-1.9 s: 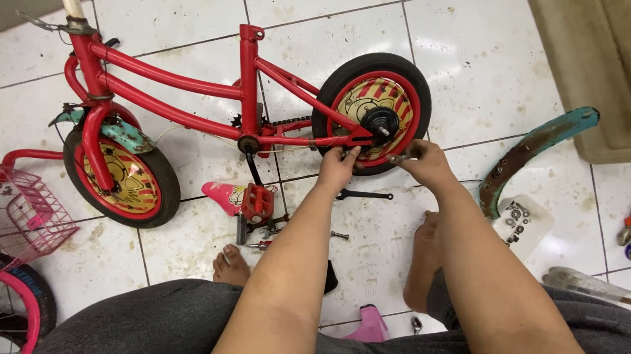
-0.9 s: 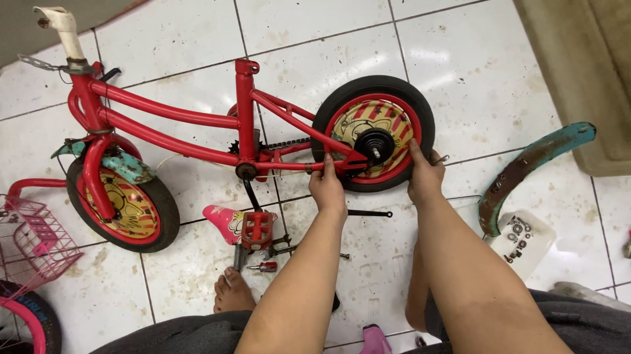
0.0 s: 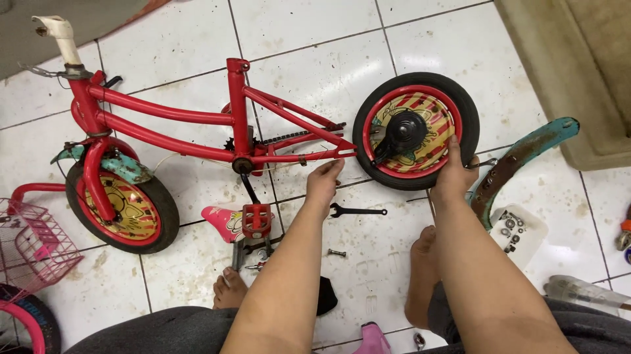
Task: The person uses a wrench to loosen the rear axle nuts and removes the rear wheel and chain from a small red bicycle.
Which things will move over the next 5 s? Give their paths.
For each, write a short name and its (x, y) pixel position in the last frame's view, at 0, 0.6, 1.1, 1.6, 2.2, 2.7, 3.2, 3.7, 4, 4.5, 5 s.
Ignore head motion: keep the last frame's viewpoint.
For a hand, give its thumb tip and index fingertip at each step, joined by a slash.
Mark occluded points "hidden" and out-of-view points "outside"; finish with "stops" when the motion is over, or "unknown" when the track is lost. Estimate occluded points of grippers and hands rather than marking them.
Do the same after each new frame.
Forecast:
black-tired red wheel with yellow cartoon disc and drum hub: (415, 131) (437, 147) (420, 184) (349, 188) (297, 162) (305, 174) (274, 167) (244, 152) (224, 159) (177, 150) (191, 151)
black band brake assembly: (404, 133) (421, 140) (409, 181) (351, 177) (294, 135) (303, 151) (271, 142) (248, 129) (237, 136) (192, 124) (209, 123)
small silver combination wrench: (482, 164) (511, 182) (517, 205) (457, 172) (390, 99) (385, 115) (359, 95) (327, 91) (326, 101) (253, 153) (270, 158)
left hand: (342, 158)/(339, 165) (349, 191)/(342, 191) (364, 187)/(344, 180) (330, 216)/(290, 190) (261, 183)/(234, 177) (281, 194)/(246, 173) (252, 196)/(214, 180) (208, 182)/(189, 171) (208, 184)/(180, 176) (175, 182)/(134, 181) (190, 179)/(150, 170)
right hand: (455, 134)/(462, 150) (476, 145)/(487, 158) (475, 177)/(481, 182) (419, 159)/(415, 163) (372, 112)/(388, 120) (377, 137)/(402, 145) (350, 118)/(370, 124) (319, 110)/(339, 113) (321, 104)/(335, 100) (268, 164)/(275, 152) (266, 170)/(274, 155)

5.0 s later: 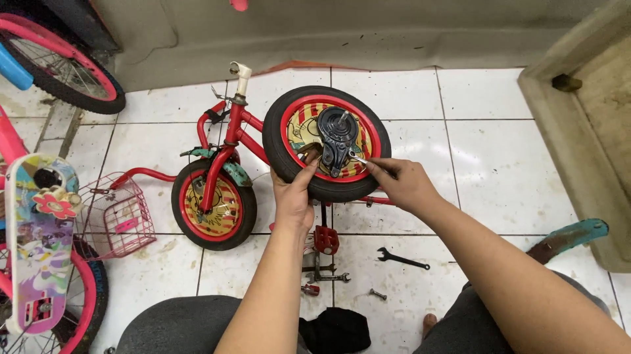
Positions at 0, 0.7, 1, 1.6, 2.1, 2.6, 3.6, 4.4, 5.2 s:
black-tired red wheel with yellow cartoon disc and drum hub: (326, 144) (326, 149) (328, 144) (333, 145) (335, 142) (342, 148) (349, 177) stops
black band brake assembly: (337, 133) (339, 139) (340, 134) (345, 135) (347, 132) (354, 138) (355, 154) (354, 148) (359, 154)
small silver combination wrench: (369, 163) (374, 155) (371, 165) (373, 161) (375, 157) (379, 161) (370, 166) (381, 151) (378, 163)
left hand: (319, 161)/(293, 151) (319, 168)/(293, 155) (322, 165)/(293, 151) (322, 163)/(296, 151) (327, 162)/(301, 151) (329, 163)/(305, 154) (330, 168)/(315, 164) (345, 161)/(314, 156) (342, 180)/(317, 156)
right hand: (368, 168)/(369, 164) (382, 158)/(371, 155) (378, 165)/(373, 181) (379, 164)/(377, 163) (382, 162)/(380, 154) (390, 163)/(384, 156) (375, 171)/(368, 159) (370, 163)/(367, 156) (369, 173)/(371, 156)

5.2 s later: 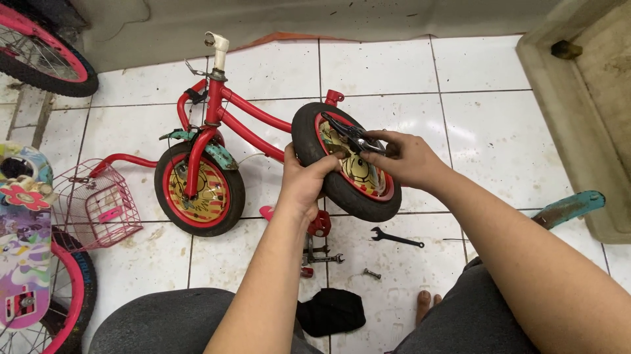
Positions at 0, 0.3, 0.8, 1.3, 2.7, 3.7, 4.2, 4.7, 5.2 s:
black-tired red wheel with yellow cartoon disc and drum hub: (347, 162) (357, 163) (375, 177) (377, 175) (360, 194) (370, 254) (367, 238) (369, 243) (389, 232)
black band brake assembly: (355, 138) (369, 150) (385, 166) (397, 160) (429, 217) (420, 222) (418, 224) (420, 225) (407, 201)
small silver combination wrench: (376, 147) (404, 132) (404, 158) (414, 154) (444, 219) (437, 225) (432, 230) (431, 232) (424, 202)
left hand: (337, 167)/(310, 141) (337, 189)/(318, 150) (346, 201)/(332, 154) (351, 199)/(336, 156) (325, 220)/(308, 183) (340, 262)/(330, 233) (337, 243)/(325, 226) (339, 235)/(336, 236) (363, 232)/(358, 227)
right hand: (366, 159)/(368, 139) (386, 143)/(401, 123) (381, 197)/(397, 154) (390, 186)/(406, 151) (416, 224)/(443, 231) (405, 230)/(434, 236) (402, 231)/(425, 234) (406, 233)/(426, 235) (392, 218)/(414, 200)

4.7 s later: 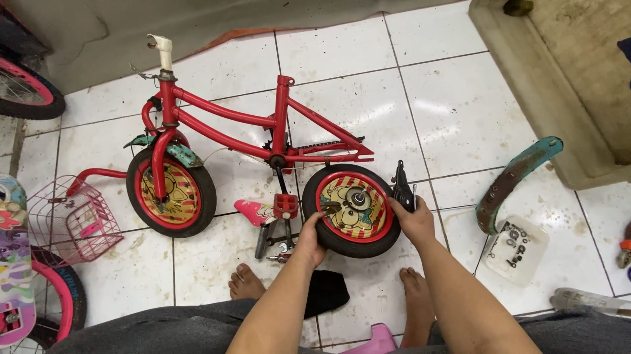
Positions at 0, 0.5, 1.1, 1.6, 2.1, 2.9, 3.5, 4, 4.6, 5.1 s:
black-tired red wheel with yellow cartoon disc and drum hub: (352, 210) (365, 193) stops
black band brake assembly: (403, 191) (383, 166) (340, 142) (342, 142) (326, 136) (324, 130) (320, 139) (316, 148) (314, 143) (311, 154)
small silver combination wrench: (415, 196) (399, 165) (385, 116) (355, 98) (363, 98) (352, 93) (351, 112) (350, 120) (345, 117) (347, 127)
left hand: (325, 209)/(325, 213) (346, 201)/(341, 197) (338, 133)/(323, 128) (357, 138)/(346, 113) (334, 125)/(334, 107) (336, 132)/(334, 111) (333, 142)/(335, 120) (332, 143)/(336, 129) (327, 138)/(333, 126) (326, 148)/(333, 138)
right hand: (390, 199)/(412, 200) (370, 183)/(391, 165) (358, 120)/(367, 114) (366, 98)/(362, 94) (372, 101)/(363, 93) (360, 93)/(352, 86) (355, 110)/(347, 106) (355, 117)/(350, 115) (350, 116)/(349, 115) (353, 122)/(347, 119)

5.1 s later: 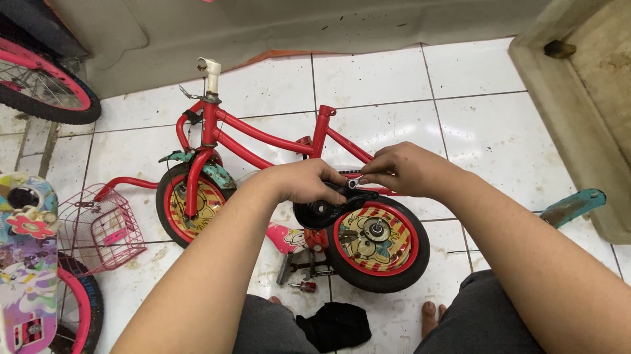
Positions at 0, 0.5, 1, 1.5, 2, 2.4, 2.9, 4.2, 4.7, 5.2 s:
black band brake assembly: (322, 206) (314, 225) (308, 223) (303, 218) (311, 216) (310, 218) (312, 207) (310, 229) (305, 220) (309, 212)
small silver combination wrench: (361, 182) (351, 205) (348, 202) (353, 187) (352, 193) (352, 193) (353, 182) (351, 208) (347, 199) (349, 187)
left hand: (338, 203)/(346, 190) (333, 226)/(342, 216) (328, 225)/(336, 213) (323, 220)/(332, 205) (328, 215)/(339, 200) (328, 216)/(341, 203) (329, 203)/(337, 184) (330, 234)/(338, 220) (324, 220)/(335, 205) (328, 213)/(337, 196)
right hand: (368, 178)/(361, 173) (356, 202)/(350, 199) (351, 197)/(352, 195) (360, 186)/(359, 185) (361, 191)/(356, 186) (360, 192)/(355, 185) (363, 180)/(358, 181) (356, 201)/(353, 197) (355, 193)/(351, 189) (356, 186)/(354, 182)

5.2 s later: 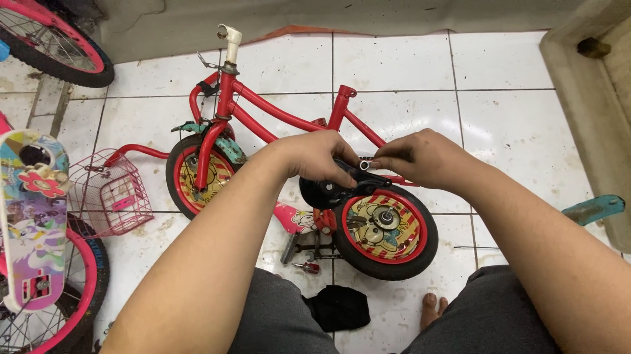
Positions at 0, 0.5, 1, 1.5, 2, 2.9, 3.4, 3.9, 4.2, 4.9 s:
black band brake assembly: (329, 187) (331, 186) (333, 198) (333, 205) (329, 203) (320, 201) (330, 172) (342, 110) (315, 122) (296, 141)
small silver combination wrench: (372, 164) (373, 162) (375, 176) (373, 185) (369, 185) (361, 185) (363, 167) (379, 160) (342, 163) (329, 174)
left hand: (350, 189)/(358, 172) (350, 185)/(360, 169) (352, 197)/(361, 184) (351, 206)/(361, 196) (347, 207)/(358, 196) (340, 203)/(350, 189) (343, 176)/(337, 127) (347, 124)/(333, 126) (339, 128)/(316, 124) (314, 142)/(307, 152)
right hand: (380, 163)/(377, 160) (379, 160)/(378, 159) (385, 173)/(375, 170) (382, 183)/(371, 182) (376, 185)/(367, 183) (363, 183)/(355, 182) (363, 167)/(357, 162) (375, 135)/(372, 134) (341, 158)/(339, 153) (330, 176)/(328, 168)

